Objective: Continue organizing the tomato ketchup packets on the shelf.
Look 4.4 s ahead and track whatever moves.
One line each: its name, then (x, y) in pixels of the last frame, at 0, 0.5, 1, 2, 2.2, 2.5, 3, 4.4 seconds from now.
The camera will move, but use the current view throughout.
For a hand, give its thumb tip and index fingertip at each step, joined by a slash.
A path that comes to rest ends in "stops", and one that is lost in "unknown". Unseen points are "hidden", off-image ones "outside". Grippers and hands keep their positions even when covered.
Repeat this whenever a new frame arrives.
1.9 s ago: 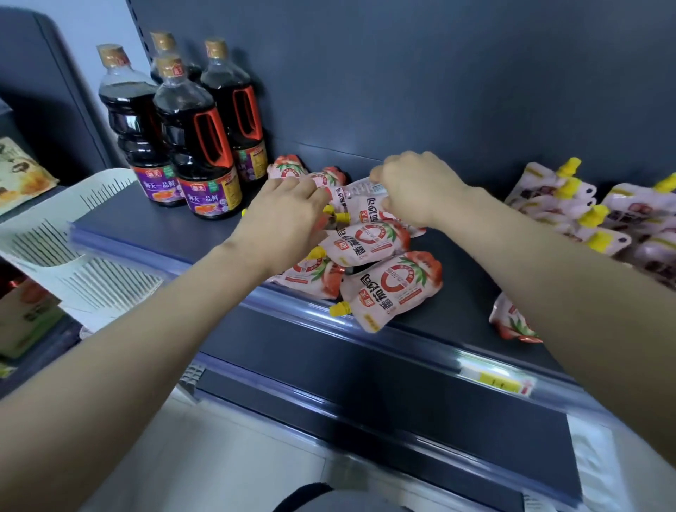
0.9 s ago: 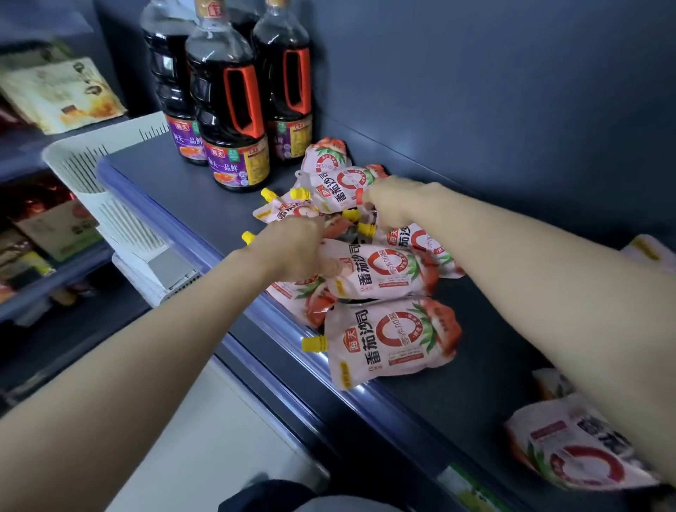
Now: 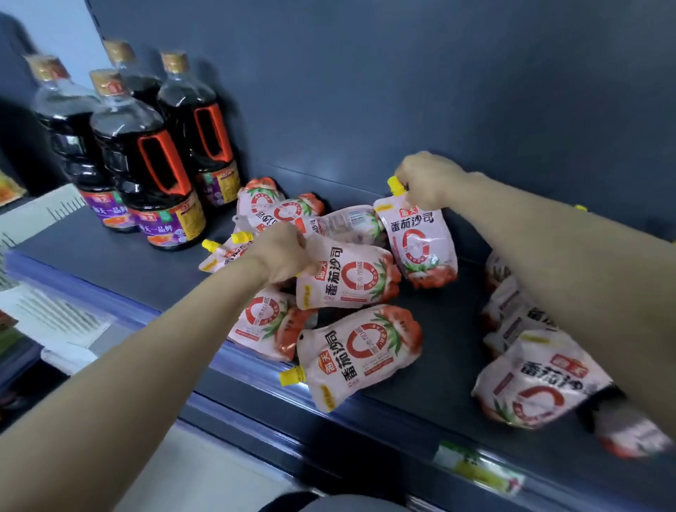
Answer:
pink ketchup pouch with yellow cap: (418, 241) (431, 220) (444, 209) (449, 222) stops
pink ketchup pouch with yellow cap: (349, 274) (394, 256) (405, 255) (407, 263) stops
pink ketchup pouch with yellow cap: (357, 350) (357, 350) (357, 350) (357, 350) (357, 350) (357, 350) (361, 350) (348, 325)
pink ketchup pouch with yellow cap: (346, 225) (346, 225) (346, 225) (346, 225) (346, 225) (346, 225) (346, 225) (338, 238)
left hand: (316, 271)/(301, 266) (401, 225)/(393, 214) (403, 230)/(394, 232) (321, 208)/(307, 173) (295, 264)/(289, 227) (282, 318)/(292, 286) (310, 381)/(333, 338) (305, 293)/(303, 287)
right hand: (417, 195)/(414, 197) (459, 193)/(451, 191) (469, 187)/(460, 181) (351, 171)/(340, 156) (323, 198)/(304, 193) (317, 238)/(298, 234) (334, 242)/(318, 235) (311, 223)/(312, 216)

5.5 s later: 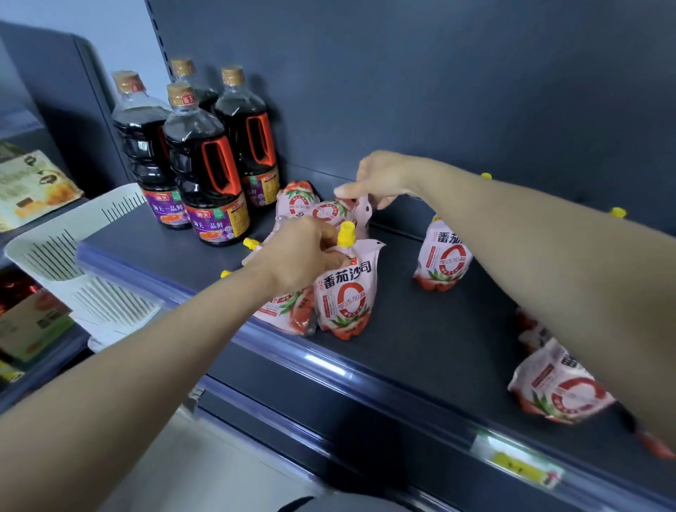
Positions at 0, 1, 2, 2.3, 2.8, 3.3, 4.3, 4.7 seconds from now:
pink ketchup pouch with yellow cap: (346, 290) (417, 311) (432, 315) stops
pink ketchup pouch with yellow cap: (357, 214) (458, 253) (429, 267) stops
pink ketchup pouch with yellow cap: (325, 213) (325, 213) (325, 213) (325, 213) (325, 213) (325, 213) (345, 211) (369, 196)
pink ketchup pouch with yellow cap: (260, 251) (260, 251) (260, 251) (260, 251) (260, 251) (260, 251) (305, 261) (310, 263)
left hand: (347, 257)/(331, 267) (420, 282)/(391, 280) (349, 164)/(348, 119) (253, 66)/outside (195, 128)/(170, 78) (228, 221)/(213, 195) (282, 245)/(261, 249) (275, 259)/(258, 248)
right hand: (336, 196)/(357, 199) (456, 227)/(448, 221) (398, 136)/(407, 111) (320, 55)/outside (270, 119)/(274, 78) (283, 190)/(261, 183) (321, 193)/(321, 183) (384, 154)/(379, 154)

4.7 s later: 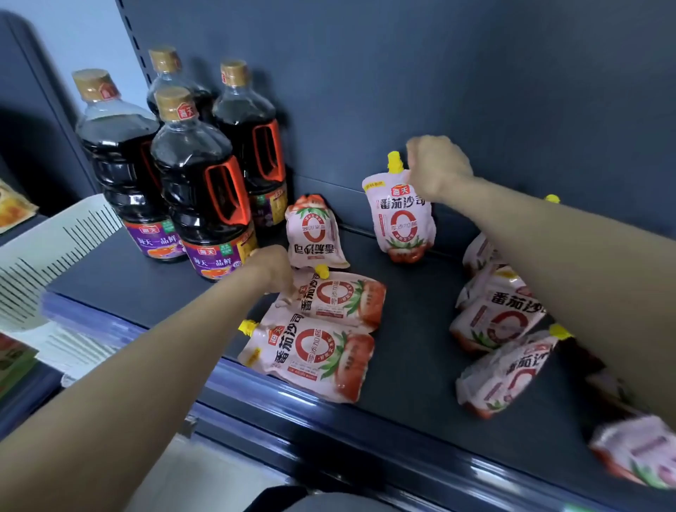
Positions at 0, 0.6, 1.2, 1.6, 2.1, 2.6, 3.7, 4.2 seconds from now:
pink ketchup pouch with yellow cap: (401, 216) (402, 216) (408, 215) (430, 214) (439, 205) (417, 202) stops
pink ketchup pouch with yellow cap: (336, 297) (348, 295) (368, 275) (395, 246) (406, 246) (399, 246) stops
left hand: (297, 297)/(277, 287) (299, 280)/(297, 276) (342, 234)/(346, 231) (391, 200)/(390, 202) (420, 213)/(422, 212) (397, 208)/(395, 187) (272, 350)/(278, 313) (279, 335)/(268, 327)
right hand: (423, 168)/(419, 170) (440, 186)/(441, 187) (444, 182)/(444, 182) (453, 180)/(459, 187) (466, 163)/(454, 165) (459, 161)/(443, 165) (347, 211)/(339, 202) (347, 225)/(349, 218)

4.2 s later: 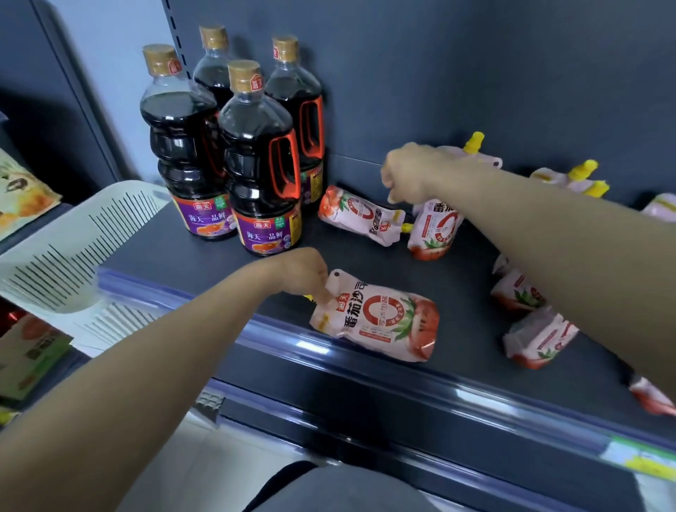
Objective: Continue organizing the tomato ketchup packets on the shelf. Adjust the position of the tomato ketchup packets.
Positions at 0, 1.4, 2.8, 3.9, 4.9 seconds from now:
pink ketchup pouch with yellow cap: (377, 316) (328, 261) (398, 276) (401, 281) (401, 281)
pink ketchup pouch with yellow cap: (361, 216) (362, 197) (453, 246) (472, 241) (472, 241)
left hand: (333, 303)/(320, 296) (308, 231)/(308, 222) (411, 249)/(404, 249) (556, 147)/(541, 98) unknown
right hand: (393, 196)/(392, 190) (376, 171)/(375, 167) (460, 224)/(453, 208) (575, 158)/(554, 110) unknown

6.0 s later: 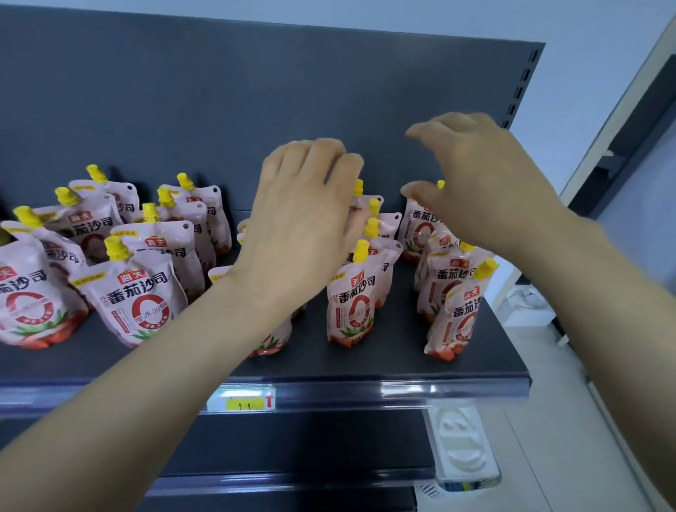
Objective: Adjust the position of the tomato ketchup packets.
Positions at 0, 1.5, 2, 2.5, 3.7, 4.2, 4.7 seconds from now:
pink ketchup pouch with yellow cap: (456, 317) (466, 328) stops
pink ketchup pouch with yellow cap: (446, 280) (463, 268) (463, 268) (460, 267) (452, 272) stops
pink ketchup pouch with yellow cap: (435, 251) (435, 251) (435, 251) (435, 251) (451, 234) stops
pink ketchup pouch with yellow cap: (421, 224) (421, 224) (421, 224) (421, 224) (421, 224) (421, 224) (442, 208)
left hand: (357, 205)/(343, 170) (461, 304)/(459, 300) (460, 308)/(458, 306) (475, 306)/(459, 307) (444, 253)/(443, 250) (445, 253)/(445, 250) (432, 215)/(432, 207)
right hand: (406, 181)/(411, 130) (455, 254)/(449, 249) (456, 260)/(471, 251) (461, 261)/(463, 254) (453, 237)/(483, 225) (458, 237)/(485, 230) (459, 194)/(461, 196)

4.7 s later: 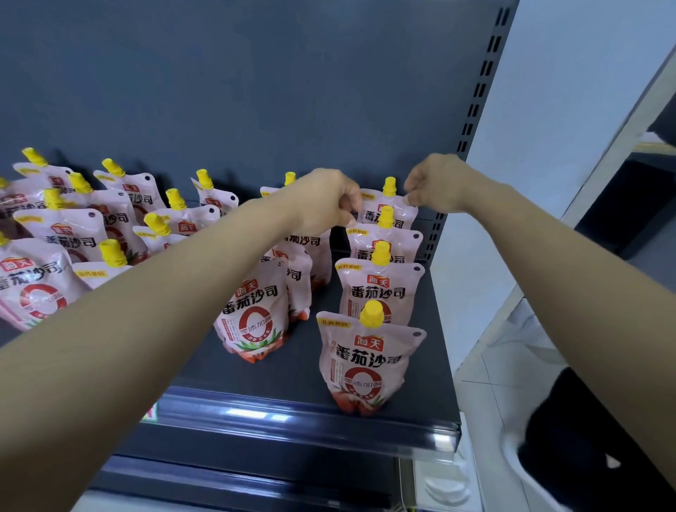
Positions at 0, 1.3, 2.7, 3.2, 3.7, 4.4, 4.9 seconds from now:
pink ketchup pouch with yellow cap: (384, 244) (384, 245) (351, 255) stops
pink ketchup pouch with yellow cap: (388, 210) (391, 209) (319, 231) stops
pink ketchup pouch with yellow cap: (252, 311) (252, 311) hidden (240, 345) stops
pink ketchup pouch with yellow cap: (295, 277) (295, 277) hidden (254, 268) (238, 269) (269, 274) (269, 273)
pink ketchup pouch with yellow cap: (308, 245) (308, 245) (308, 245) (308, 245) (308, 245) (310, 231) (308, 235)

